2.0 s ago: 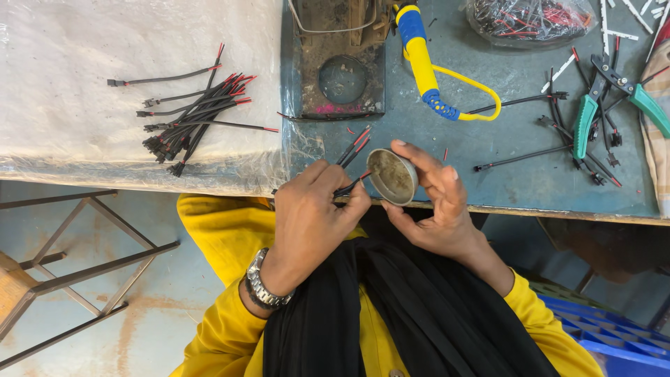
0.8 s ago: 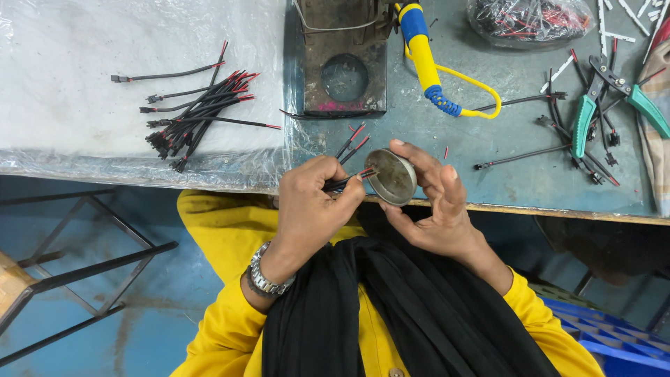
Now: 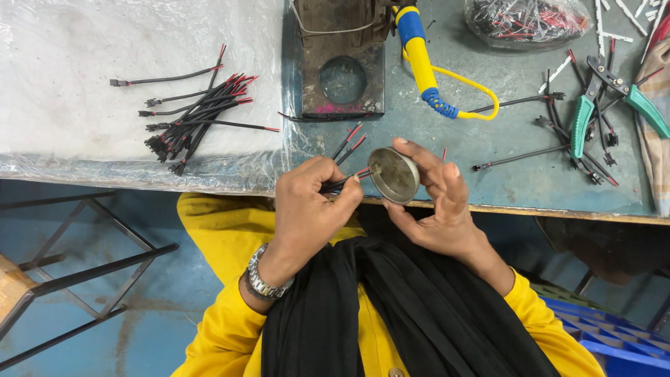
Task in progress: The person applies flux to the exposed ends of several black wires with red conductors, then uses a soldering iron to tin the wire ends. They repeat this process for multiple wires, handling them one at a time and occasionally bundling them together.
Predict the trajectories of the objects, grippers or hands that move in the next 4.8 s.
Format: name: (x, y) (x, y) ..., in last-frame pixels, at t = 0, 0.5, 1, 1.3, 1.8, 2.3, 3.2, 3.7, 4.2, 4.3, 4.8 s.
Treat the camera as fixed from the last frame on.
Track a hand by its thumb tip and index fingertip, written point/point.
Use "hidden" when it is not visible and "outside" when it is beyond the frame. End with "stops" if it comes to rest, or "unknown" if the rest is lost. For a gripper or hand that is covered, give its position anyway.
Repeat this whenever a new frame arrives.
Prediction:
round metal flux tin: (394, 174) (378, 180) (333, 184) (298, 194) (250, 225) (201, 241) (242, 210) (235, 197) (209, 189) (201, 190) (275, 154)
small bunch of black wires with red tips: (333, 183) (324, 189) (295, 198) (270, 205) (244, 223) (213, 232) (240, 211) (239, 201) (221, 195) (216, 194) (210, 185)
left hand: (353, 178)/(334, 187) (347, 187)/(327, 197) (316, 202)/(308, 198) (291, 205)/(274, 215) (263, 218)/(245, 230) (233, 231)/(225, 234) (260, 207)/(249, 212) (258, 198)/(247, 203) (239, 193)/(229, 196) (233, 192)/(223, 195) (221, 190)/(216, 194)
right hand: (388, 199)/(450, 166) (379, 201)/(437, 170) (353, 204)/(392, 173) (332, 210)/(361, 184) (300, 229)/(313, 212) (267, 238)/(266, 227) (295, 219)/(307, 198) (290, 212)/(299, 188) (271, 207)/(275, 180) (267, 207)/(268, 181) (280, 180)/(310, 133)

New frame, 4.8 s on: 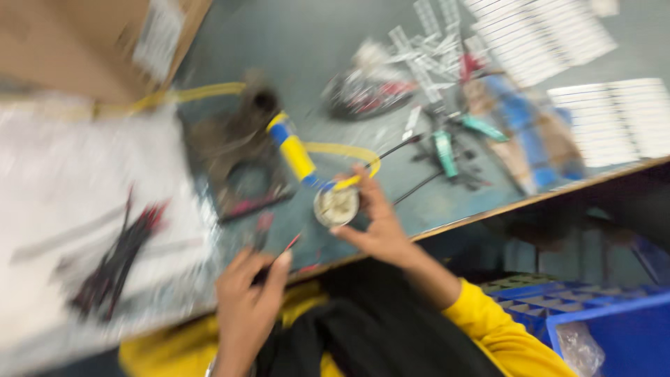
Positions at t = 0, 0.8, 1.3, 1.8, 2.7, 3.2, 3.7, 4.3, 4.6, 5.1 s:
round metal flux tin: (336, 204) (355, 199) stops
yellow and blue soldering iron: (292, 149) (292, 149) (292, 149) (432, 142) (464, 177) (437, 198) (423, 209) (411, 216) (413, 211) (412, 219)
small bunch of black wires with red tips: (262, 269) (230, 302) (204, 330) (196, 344) (260, 285) (325, 226) (315, 235) (307, 237) (311, 234) (296, 245)
left hand: (276, 270)/(270, 278) (242, 224)/(234, 227) (217, 308)/(208, 309) (206, 332)/(203, 327) (277, 271)/(267, 258) (348, 219)/(351, 219) (334, 227)/(338, 231) (325, 230)/(331, 228) (329, 226)/(333, 223) (316, 233)/(321, 227)
right hand: (325, 240)/(347, 179) (350, 259)/(378, 219) (346, 180)/(374, 119) (379, 136)/(384, 144) (487, 158)/(474, 164) (456, 178)/(446, 185) (449, 188)/(432, 193) (438, 192)/(421, 197) (437, 189)/(421, 192) (441, 195)/(423, 199)

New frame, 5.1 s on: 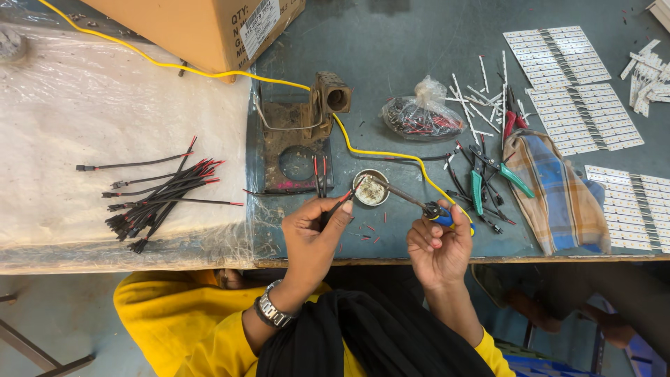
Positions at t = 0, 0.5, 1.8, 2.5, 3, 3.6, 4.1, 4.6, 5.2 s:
yellow and blue soldering iron: (435, 213) (439, 211) (428, 218) (413, 220) (406, 226) (399, 235) (388, 234) (386, 233) (391, 229)
small bunch of black wires with red tips: (327, 213) (333, 212) (288, 220) (262, 219) (254, 226) (255, 233) (264, 232) (268, 231) (273, 228)
left hand: (348, 207)/(351, 203) (356, 207)/(357, 199) (302, 218)/(301, 193) (268, 217)/(277, 221) (269, 227)/(270, 229) (269, 235)/(271, 237) (282, 235)/(281, 235) (287, 235)/(284, 236) (293, 232)/(290, 232)
right hand: (458, 207)/(442, 206) (460, 206)/(444, 205) (451, 214)/(437, 211) (435, 216)/(421, 212) (429, 223)/(414, 219) (421, 232)/(404, 229) (409, 229)/(394, 227) (405, 228)/(391, 226) (411, 225)/(396, 222)

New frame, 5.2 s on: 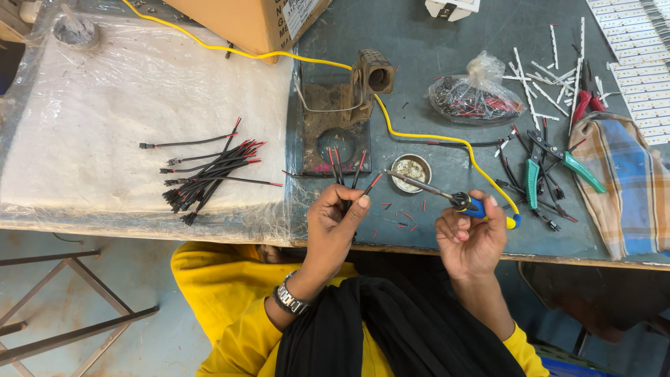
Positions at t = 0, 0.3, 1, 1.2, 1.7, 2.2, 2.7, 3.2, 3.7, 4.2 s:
yellow and blue soldering iron: (468, 204) (470, 203) (474, 200) (475, 199) (475, 198) (490, 192) (489, 191) stops
small bunch of black wires with red tips: (345, 196) (348, 193) (355, 191) (358, 190) (362, 188) (367, 187) (375, 189) (378, 192) (380, 196) (385, 193)
left hand: (366, 200)/(362, 201) (368, 197)/(365, 198) (375, 194)/(373, 195) (378, 194)/(376, 195) (383, 192)/(380, 193) (386, 189)/(384, 190) (395, 193)/(392, 194) (398, 197)/(396, 197) (401, 204)/(398, 202) (406, 202)/(403, 200)
right hand: (493, 200)/(477, 197) (494, 199)/(478, 196) (497, 195)/(482, 193) (497, 194)/(482, 191) (496, 193)/(481, 190) (515, 188)/(500, 183) (513, 186)/(498, 182) (510, 187)/(494, 182) stops

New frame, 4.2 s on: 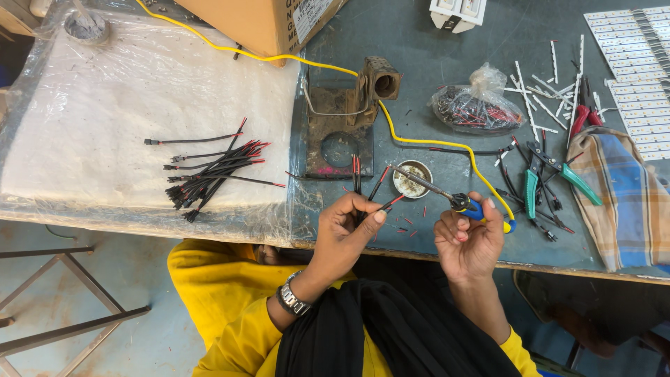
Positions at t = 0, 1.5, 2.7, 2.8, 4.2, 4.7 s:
yellow and blue soldering iron: (467, 205) (463, 208) (469, 201) (471, 199) (474, 200) (480, 196)
small bunch of black wires with red tips: (360, 206) (356, 209) (368, 210) (373, 209) (381, 209) (385, 207)
left hand: (382, 216)/(379, 214) (381, 216)/(376, 215) (391, 227)/(383, 223) (397, 225)/(390, 223) (407, 225)/(398, 222) (409, 225)/(397, 225)
right hand: (491, 202)/(474, 197) (487, 205)/(470, 200) (492, 197)/(477, 192) (495, 196)/(479, 192) (497, 195)/(481, 192) (503, 192)/(486, 188)

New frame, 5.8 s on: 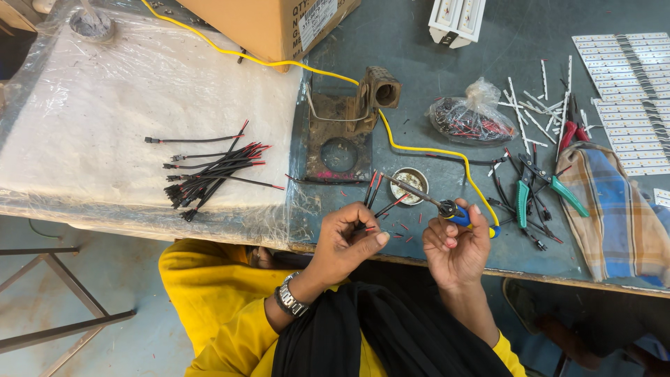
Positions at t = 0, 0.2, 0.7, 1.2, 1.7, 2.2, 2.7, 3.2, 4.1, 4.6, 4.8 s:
yellow and blue soldering iron: (453, 213) (456, 211) (460, 210) (461, 210) (468, 206) (465, 203) (471, 209) (460, 215) (529, 226) (504, 203) (492, 193)
small bunch of black wires with red tips: (360, 219) (363, 218) (366, 217) (368, 217) (365, 217) (358, 217) (358, 223) (363, 227) (365, 239) (352, 252) (353, 253)
left hand: (384, 237)/(372, 236) (387, 236)/(374, 236) (391, 235)/(377, 234) (393, 236)/(379, 235) (390, 238)/(376, 230) (356, 208)/(366, 199) (363, 206)/(363, 209) (369, 206)/(374, 217) (371, 219)/(371, 230) (362, 235)/(362, 239) (361, 236)/(361, 240)
right hand: (477, 208)/(460, 204) (480, 207)/(463, 203) (482, 206)/(467, 202) (485, 206)/(468, 202) (492, 203)/(476, 199) (488, 200)/(473, 196) (494, 205)/(479, 201) (481, 209)/(466, 209) (552, 224)/(531, 218) (509, 194)/(499, 193) (493, 183)/(484, 182)

